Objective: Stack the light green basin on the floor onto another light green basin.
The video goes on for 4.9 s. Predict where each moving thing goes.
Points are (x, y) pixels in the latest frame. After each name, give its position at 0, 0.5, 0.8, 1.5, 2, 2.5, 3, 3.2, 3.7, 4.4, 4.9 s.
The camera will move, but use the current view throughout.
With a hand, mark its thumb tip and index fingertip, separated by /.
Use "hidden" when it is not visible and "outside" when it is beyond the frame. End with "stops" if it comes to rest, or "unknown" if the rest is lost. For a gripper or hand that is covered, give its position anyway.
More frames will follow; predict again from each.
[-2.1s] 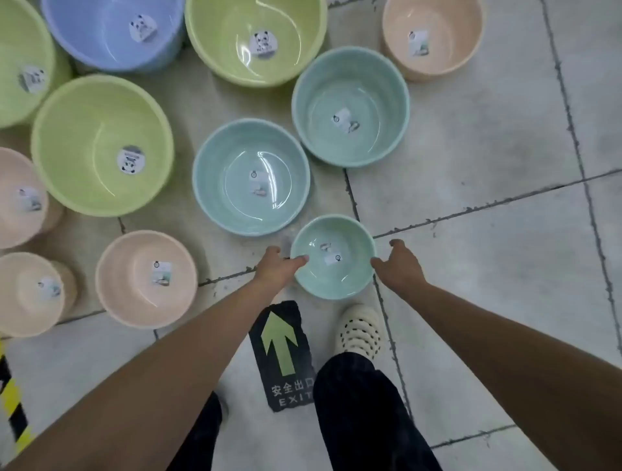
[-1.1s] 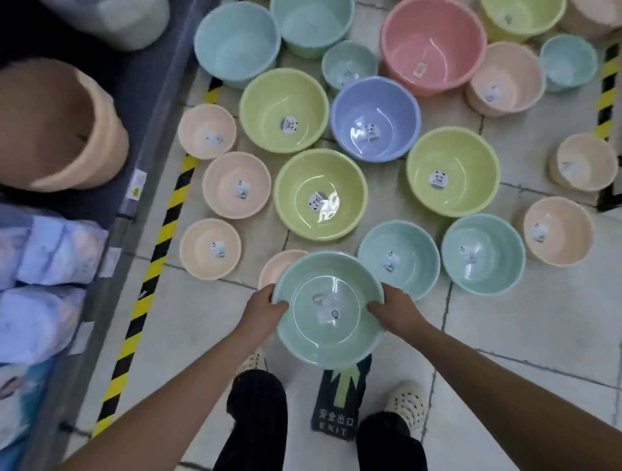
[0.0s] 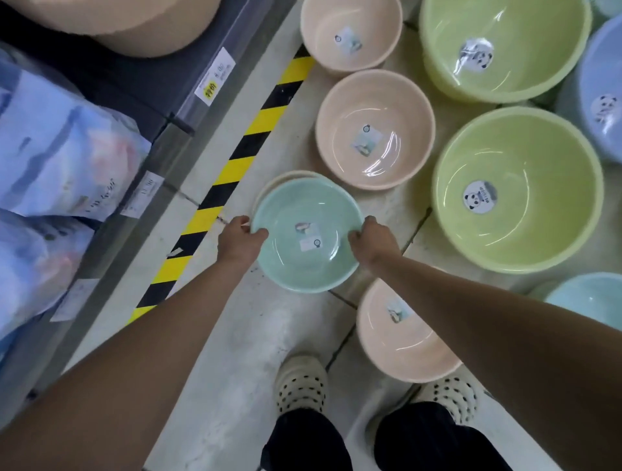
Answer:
small light green basin: (307, 234) (301, 239) (305, 241) (322, 243) (520, 78) outside outside outside (353, 11) outside outside
left hand: (266, 230)/(252, 222) (259, 228)/(251, 243) (261, 227)/(253, 245) (277, 234)/(268, 247) (399, 80)/(398, 71) outside outside outside outside outside outside
right hand: (355, 231)/(365, 230) (346, 228)/(349, 229) (347, 226)/(354, 230) (368, 249)/(379, 245) outside outside (404, 13)/(403, 19) (405, 4)/(402, 5) (391, 32)/(397, 32) outside outside

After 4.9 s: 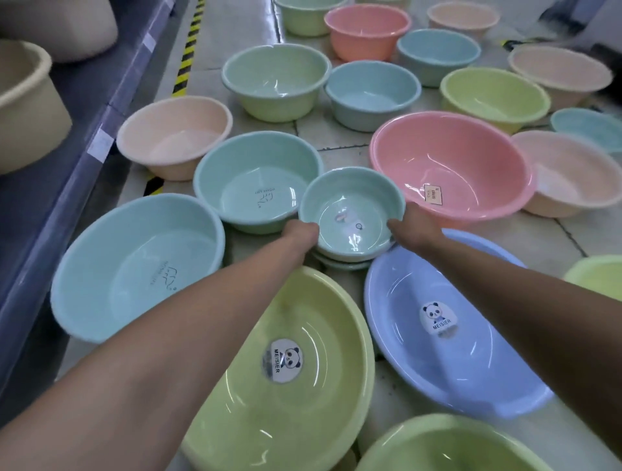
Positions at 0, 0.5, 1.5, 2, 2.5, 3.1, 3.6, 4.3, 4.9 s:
small light green basin: (352, 213) (346, 231) hidden hidden hidden hidden hidden outside outside
left hand: (315, 228)/(314, 225) (310, 241)/(302, 237) unknown
right hand: (391, 223)/(393, 215) (381, 245)/(382, 243) unknown

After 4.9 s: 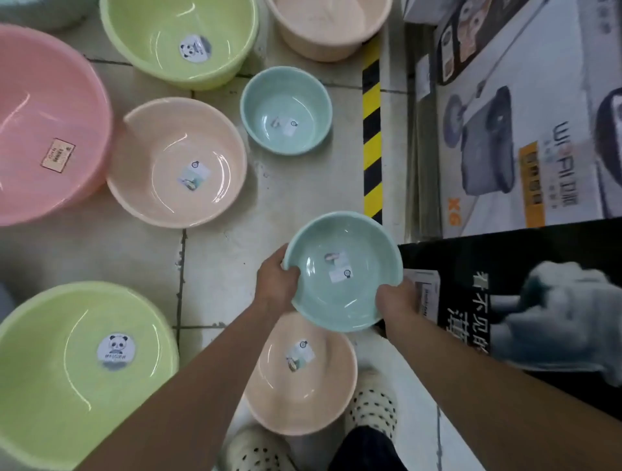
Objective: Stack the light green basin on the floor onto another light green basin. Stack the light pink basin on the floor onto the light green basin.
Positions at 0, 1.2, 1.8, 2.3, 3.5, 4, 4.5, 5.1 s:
small light green basin: (343, 271) (299, 196) (288, 92) (301, 111) (342, 185) stops
light pink basin: (300, 374) (300, 374) (300, 374) (300, 374) (300, 374) (293, 310) (85, 330) outside
left hand: (291, 274)/(304, 245) (254, 197)/(264, 191) (241, 102)/(245, 106) (260, 110)/(259, 107) (274, 255)/(259, 249) (248, 347)/(255, 335) (25, 409)/(37, 403) outside
right hand: (383, 294)/(382, 279) (339, 209)/(337, 200) (334, 96)/(334, 100) (334, 122)/(336, 123) (295, 234)/(299, 235) (319, 279)/(321, 273) (102, 271)/(103, 259) outside

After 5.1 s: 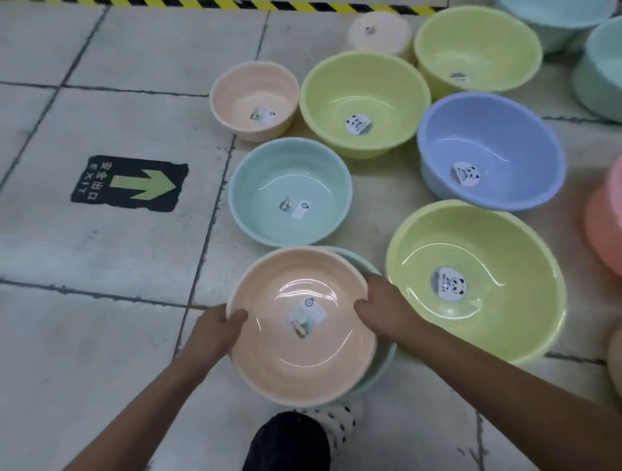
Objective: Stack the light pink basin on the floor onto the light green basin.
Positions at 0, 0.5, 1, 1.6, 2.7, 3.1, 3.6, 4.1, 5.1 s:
light pink basin: (302, 325) (320, 330) (305, 329) (282, 264) outside outside (242, 57) (249, 98) (288, 42)
left hand: (244, 314)/(250, 319) (257, 317)/(254, 296) (247, 317)/(235, 288) (197, 235)/(209, 231) outside outside (234, 0)/(246, 16) (253, 59)/(258, 64) outside
right hand: (362, 302)/(351, 286) (372, 318)/(382, 286) (355, 305)/(366, 263) (346, 218)/(337, 213) outside outside (237, 39)/(254, 78) (242, 109)/(252, 125) outside/(373, 17)

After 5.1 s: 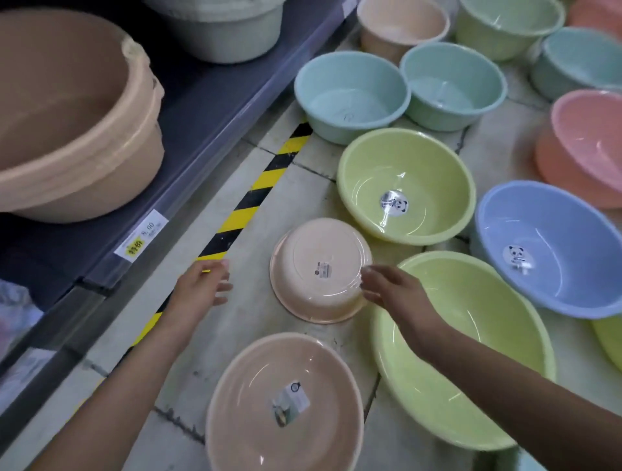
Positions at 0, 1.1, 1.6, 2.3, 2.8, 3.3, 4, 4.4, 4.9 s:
light pink basin: (285, 408) (285, 408) (285, 408) (287, 423) (282, 409) (294, 251) (293, 258) (456, 266) outside
light pink basin: (322, 269) (304, 255) (305, 283) (307, 416) (307, 416) (307, 416) hidden hidden hidden
left hand: (226, 262)/(228, 270) (243, 202)/(262, 211) (252, 266)/(260, 242) (254, 360)/(233, 346) (220, 408)/(232, 390) (238, 238)/(235, 236) (246, 263)/(245, 256) (373, 242)/(376, 233) outside
right hand: (360, 274)/(361, 276) (353, 210)/(346, 220) (344, 264)/(344, 249) (328, 338)/(339, 319) (350, 391)/(338, 365) (352, 240)/(346, 236) (344, 269)/(343, 260) (522, 306)/(513, 280) outside

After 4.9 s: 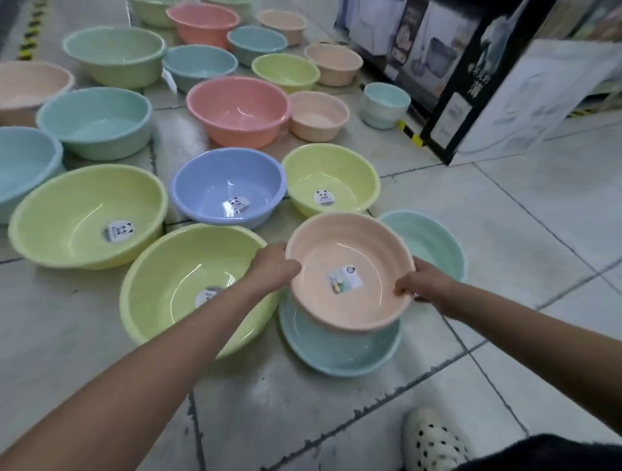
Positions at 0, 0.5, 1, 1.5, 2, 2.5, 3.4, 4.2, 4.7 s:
light pink basin: (350, 271) (351, 312) (346, 315) (344, 282) (426, 213) (422, 251) (461, 123) outside (338, 43)
light green basin: (340, 345) (340, 345) (369, 337) (378, 307) (472, 222) (459, 246) outside outside outside
left hand: (298, 269)/(301, 260) (308, 306)/(296, 283) (302, 321)/(294, 280) (304, 284)/(298, 275) (389, 199)/(378, 200) (392, 231)/(388, 226) (427, 56)/(414, 68) outside (314, 13)/(307, 25)
right hand: (398, 290)/(391, 268) (398, 326)/(388, 306) (391, 318)/(390, 296) (392, 294)/(387, 276) (472, 226)/(466, 211) (460, 263)/(454, 254) (533, 115)/(526, 102) outside (359, 5)/(350, 11)

